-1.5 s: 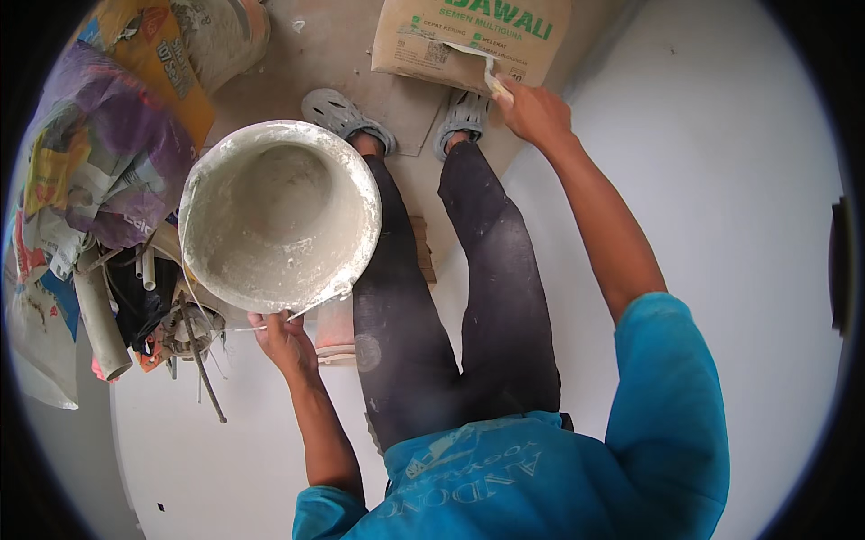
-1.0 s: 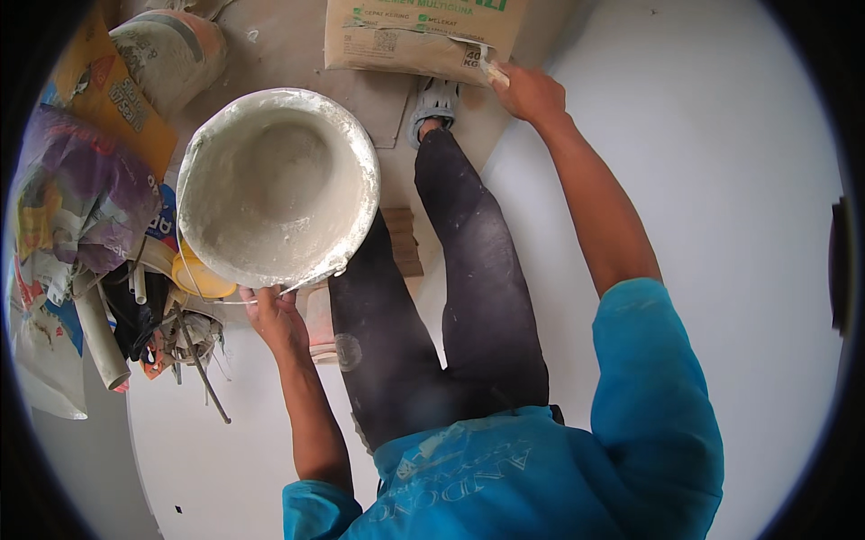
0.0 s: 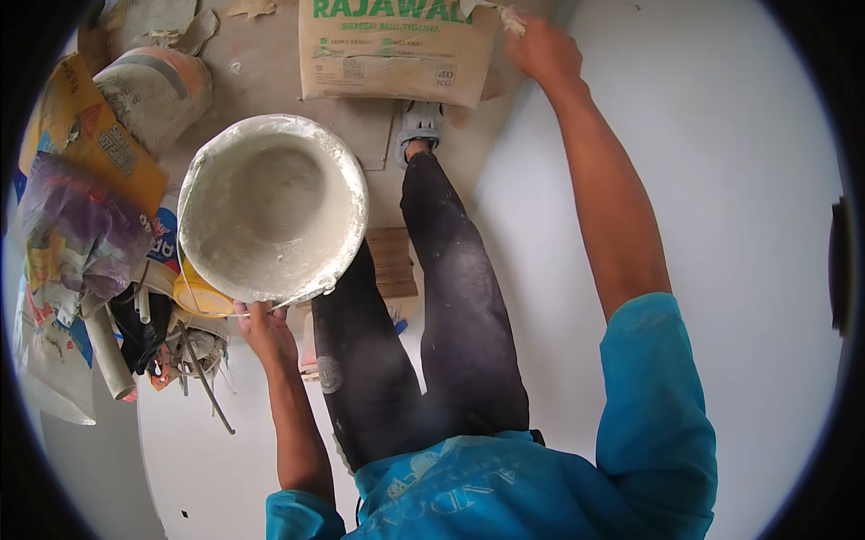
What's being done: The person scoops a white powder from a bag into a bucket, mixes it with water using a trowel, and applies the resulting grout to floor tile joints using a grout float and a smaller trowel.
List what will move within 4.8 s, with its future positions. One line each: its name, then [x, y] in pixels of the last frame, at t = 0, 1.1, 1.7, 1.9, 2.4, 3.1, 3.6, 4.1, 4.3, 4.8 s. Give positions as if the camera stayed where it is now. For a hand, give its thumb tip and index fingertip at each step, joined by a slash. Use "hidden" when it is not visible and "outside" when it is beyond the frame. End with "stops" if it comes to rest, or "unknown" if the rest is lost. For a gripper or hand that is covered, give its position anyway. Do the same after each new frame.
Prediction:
white cement-crusted bucket: [272, 209] [275, 198] [274, 200] [273, 201] [296, 172] [349, 152] [340, 139] stops
large wooden-handled trowel: [495, 8] [507, 82] [503, 67] [476, 42] [464, 30] [481, 111] [467, 98] [444, 58] [418, 44] [415, 44]
left hand: [264, 298]/[242, 275] [274, 285]/[253, 264] [268, 290]/[248, 269] [269, 286]/[249, 267] [275, 249]/[256, 232] [309, 152]/[303, 130] [380, 81]/[367, 49] [392, 20]/[380, 10] [367, 8]/[358, 2] [353, 17]/[350, 20]
right hand: [518, 39]/[524, 19] [540, 114]/[542, 93] [540, 107]/[535, 87] [517, 87]/[512, 66] [488, 81]/[480, 63] [489, 144]/[486, 155] [478, 126]/[480, 147] [446, 72]/[447, 90] [422, 51]/[419, 68] [415, 53]/[411, 70]

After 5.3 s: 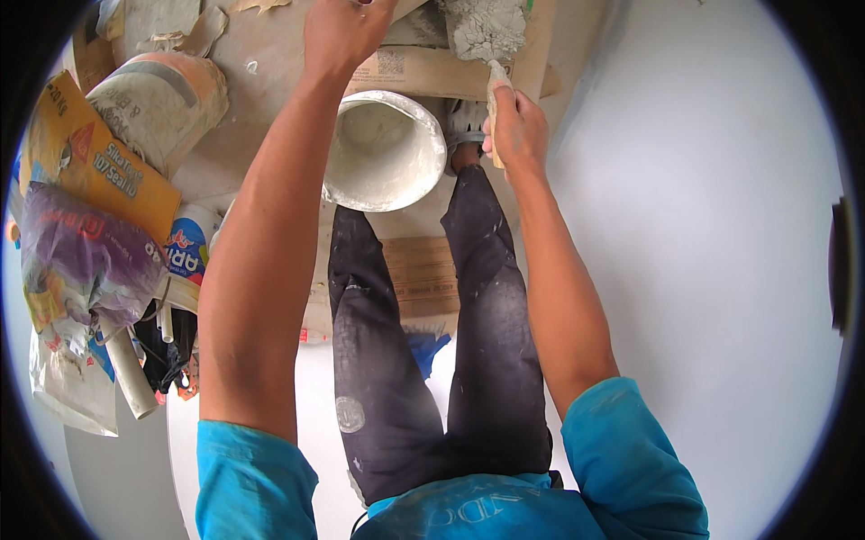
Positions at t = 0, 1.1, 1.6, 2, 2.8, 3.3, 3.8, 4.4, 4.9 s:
large wooden-handled trowel: [493, 61] [370, 170] [482, 147] [544, 29] [487, 21] [498, 37] [492, 85] [400, 190] [422, 208]
slit-open brown paper cement bag: [430, 38] [378, 114] [408, 45] [472, 18] [482, 24] [468, 26] [436, 47] [424, 95] [424, 81]
left hand: outside [361, 25]/[352, 36] [371, 4]/[360, 13] outside outside outside outside [368, 10]/[364, 13] [375, 6]/[365, 14]
right hand: [499, 86]/[489, 109] [373, 198]/[386, 198] [501, 232]/[509, 195] [526, 78]/[551, 54] [487, 27]/[474, 38] [497, 66]/[485, 72] [496, 135]/[482, 132] [416, 225]/[421, 223] [448, 250]/[444, 242]

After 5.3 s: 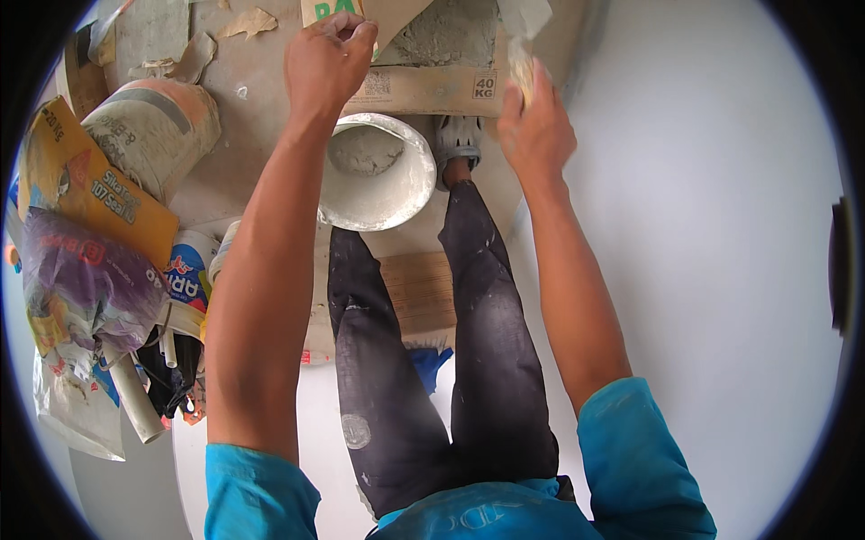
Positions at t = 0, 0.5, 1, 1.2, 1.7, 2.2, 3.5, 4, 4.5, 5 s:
large wooden-handled trowel: [522, 38] [460, 59] [456, 43] [466, 53] [494, 74] [456, 206] hidden hidden hidden hidden
slit-open brown paper cement bag: [416, 51] [412, 43] [412, 52] [417, 54] [418, 51] outside outside outside outside hidden
left hand: [375, 24]/[363, 27] [412, 9]/outside [394, 17]/[376, 19] [396, 19]/[378, 22] [385, 8]/[372, 12] [312, 120]/[279, 108] unknown
right hand: [511, 87]/[534, 66] [445, 55]/[454, 53] [458, 59]/[448, 68] [471, 78]/[461, 84] [506, 121]/[495, 122] [485, 264]/[477, 247] unknown

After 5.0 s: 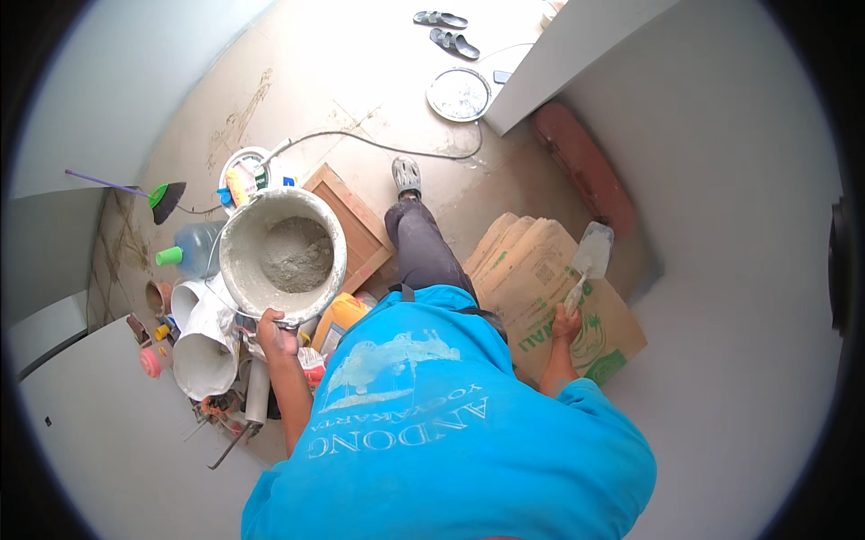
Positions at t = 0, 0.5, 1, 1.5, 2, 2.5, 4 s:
white cement-crusted bucket: [284, 256] [250, 58] [220, 17] [178, 15] [135, 70] [98, 155] [71, 305]
large wooden-handled trowel: [587, 267] [538, 118] outside outside outside [97, 97] [76, 288]
left hand: [277, 311]/[275, 299] [240, 38]/[240, 47] outside/[210, 0] [152, 8]/[152, 15] [118, 48]/[120, 53] [78, 136]/[82, 143] [62, 314]/[67, 319]
right hand: [559, 305]/[567, 303] [529, 56]/[539, 62] outside outside outside [72, 93]/[75, 91] [55, 301]/[56, 301]

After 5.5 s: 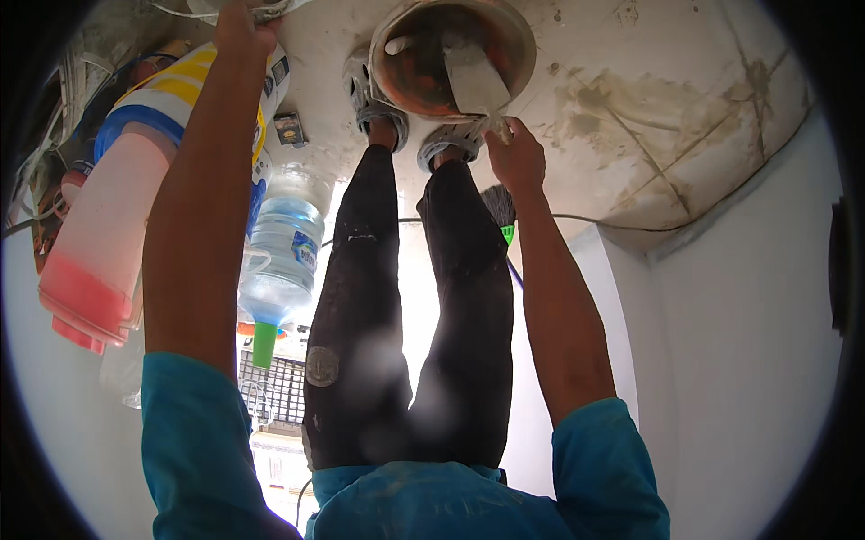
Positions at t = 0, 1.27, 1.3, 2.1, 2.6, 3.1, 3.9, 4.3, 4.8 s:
white cement-crusted bucket: [243, 7] outside stops
large wooden-handled trowel: [481, 92] outside stops
orange cement-stained bucket: [453, 57] [433, 27] [435, 30] [565, 60] [563, 71] [561, 106] [525, 45] [497, 76] [475, 82]
small mixing trowel: [403, 45] [403, 45] [403, 45] hidden hidden hidden hidden [486, 30] [503, 21]
left hand: [257, 10]/[253, 9] [372, 57]/[365, 43] [383, 60]/[375, 44] [510, 52]/[511, 32] [520, 61]/[518, 36] [527, 89]/[519, 60] [493, 34]/[493, 16] [472, 53]/[482, 34] [451, 66]/[450, 39]
right hand: [487, 131]/[503, 121] [377, 27]/[385, 23] [395, 31]/[401, 28] [554, 56]/[567, 48] [548, 58]/[561, 46] [552, 88]/[558, 79] [523, 35]/[528, 21] [493, 79]/[491, 68] [501, 65]/[495, 51]

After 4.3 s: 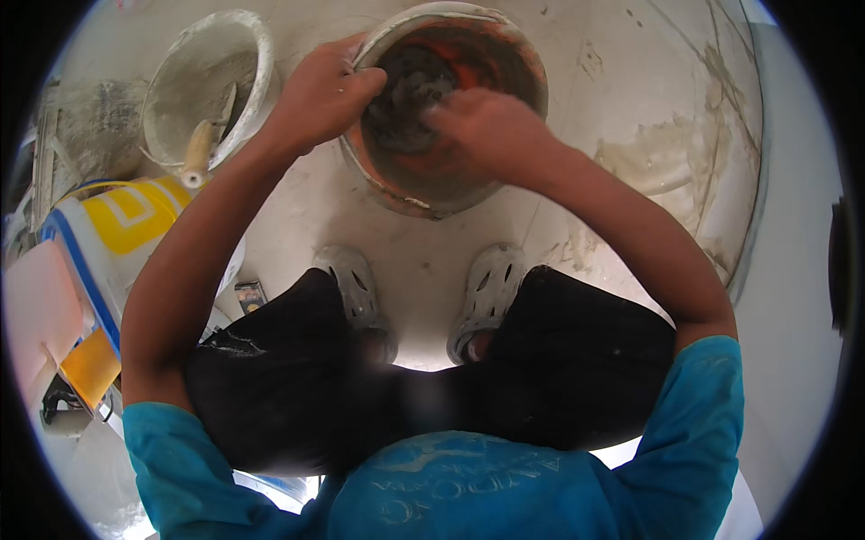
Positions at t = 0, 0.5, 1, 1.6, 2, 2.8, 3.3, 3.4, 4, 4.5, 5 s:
orange cement-stained bucket: [443, 108] [412, 143] [411, 149] [433, 152] [431, 163] [443, 162] [426, 177] [419, 174] [427, 180] [447, 184] [447, 175]
small mixing trowel: [430, 108] [434, 98] [414, 141] [419, 116] [414, 119] [419, 156] [410, 164] [426, 133] [460, 132] [448, 194] [473, 151]
left hand: [375, 77]/[390, 49] [349, 127]/[344, 87] [363, 127]/[353, 92] [370, 125]/[359, 79] [373, 111]/[379, 71] [389, 101]/[395, 56] [380, 123]/[392, 80] [383, 116]/[396, 71] [385, 126]/[389, 84] [391, 128]/[398, 80] [388, 124]/[400, 78]
right hand: [447, 140]/[435, 117] [457, 120]/[436, 94] [441, 136]/[437, 144] [436, 138]/[429, 116] [439, 148]/[427, 120] [446, 184]/[425, 162] [448, 181]/[428, 161] [458, 141]/[439, 116] [488, 134]/[484, 112] [449, 196]/[461, 206] [482, 161]/[495, 144]

